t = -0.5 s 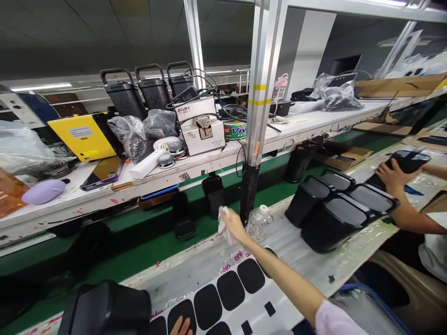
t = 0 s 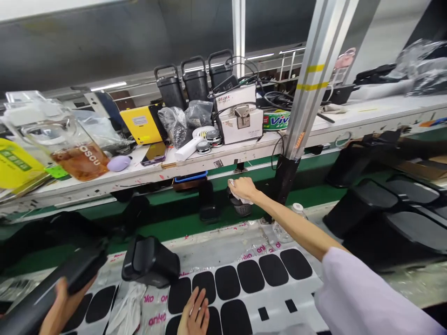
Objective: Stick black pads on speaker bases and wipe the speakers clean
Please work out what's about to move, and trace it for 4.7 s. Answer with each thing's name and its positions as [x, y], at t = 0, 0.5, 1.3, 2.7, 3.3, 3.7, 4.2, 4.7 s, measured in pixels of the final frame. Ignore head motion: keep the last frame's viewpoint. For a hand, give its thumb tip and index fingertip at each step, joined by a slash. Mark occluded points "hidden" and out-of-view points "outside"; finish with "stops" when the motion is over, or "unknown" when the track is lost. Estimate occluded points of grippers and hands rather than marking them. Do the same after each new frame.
black portable speaker with handle: [241, 200] [232, 284] [232, 272] [230, 278] [227, 275] [229, 266] [223, 264] [230, 268]
white wiping cloth: [236, 190] [285, 237] [336, 265] stops
black adhesive pad with square cutout: [296, 263] [295, 265] [294, 267] [316, 268] [319, 280] [284, 260] [249, 252] [233, 253]
left hand: [196, 296]/[195, 284] [193, 321]/[169, 266] [238, 286]/[231, 244] [236, 291]/[228, 248] [236, 299]/[222, 249] [240, 291]/[227, 258] [238, 280]/[227, 259] [220, 264]/[218, 246]
right hand: [227, 180]/[232, 182] [286, 227]/[282, 246] [292, 266]/[279, 260] [326, 264]/[324, 263] [297, 252]/[306, 250] [257, 229]/[263, 231] [250, 238]/[247, 226] [236, 234]/[237, 225]

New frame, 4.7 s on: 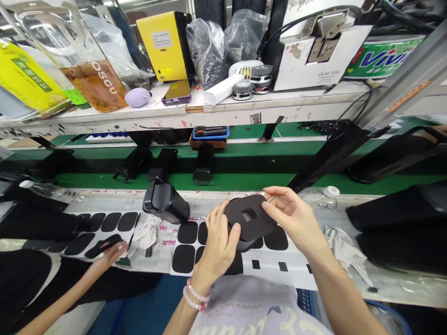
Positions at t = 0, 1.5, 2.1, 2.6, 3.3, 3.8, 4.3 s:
black adhesive pad with square cutout: [251, 217] [245, 211] [258, 202] [246, 215] stops
left hand: [235, 223]/[235, 206] [224, 218]/[233, 213] [259, 248]/[227, 205] [258, 250]/[225, 205] [262, 251]/[224, 203] [261, 248]/[225, 203] [262, 247]/[226, 203]
right hand: [263, 202]/[264, 192] [258, 206]/[258, 202] [269, 195]/[272, 188] [252, 204]/[254, 197] stops

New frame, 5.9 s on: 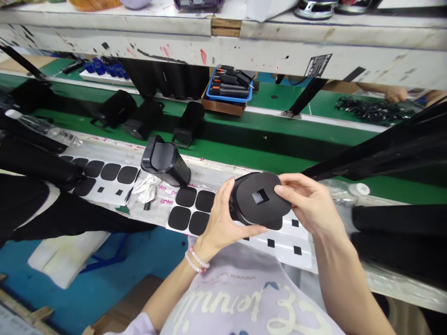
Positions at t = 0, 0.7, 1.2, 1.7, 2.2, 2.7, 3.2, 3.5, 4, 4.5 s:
black portable speaker with handle: [253, 205] [254, 204] [254, 204] [254, 203] [251, 203] [253, 203] [259, 204] [254, 200] [241, 203] [276, 201]
black adhesive pad with square cutout: [263, 197] [261, 197] [260, 197] [259, 197] [257, 198] [257, 199] [263, 200] [255, 196] [235, 197] hidden
left hand: [267, 234]/[233, 178] [269, 234]/[236, 178] [269, 232]/[242, 180] [269, 232]/[240, 178] [245, 207]/[229, 178] [231, 190]/[229, 180] [267, 210]/[252, 175] [261, 209]/[245, 174] [251, 217]/[250, 174] [230, 254]/[202, 153]
right hand: [274, 188]/[278, 180] [273, 188]/[276, 180] [271, 188]/[274, 180] [270, 188]/[272, 181] [268, 188]/[269, 182] [268, 189]/[269, 182] [287, 189]/[298, 179] [268, 190]/[252, 179] [261, 201]/[252, 202] [336, 187]/[338, 186]

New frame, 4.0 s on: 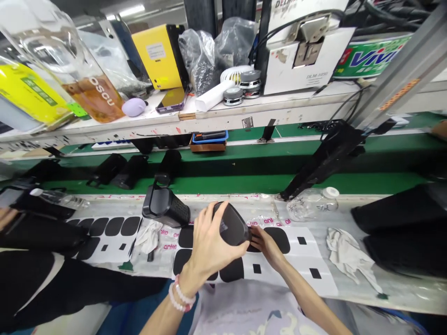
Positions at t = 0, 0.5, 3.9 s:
black portable speaker with handle: [234, 229] [246, 219] [241, 241]
left hand: [239, 239]/[228, 200] [199, 261]/[178, 195] [216, 233]/[214, 230]
right hand: [255, 224]/[249, 227] [299, 196]/[300, 195] [300, 222]/[295, 223]

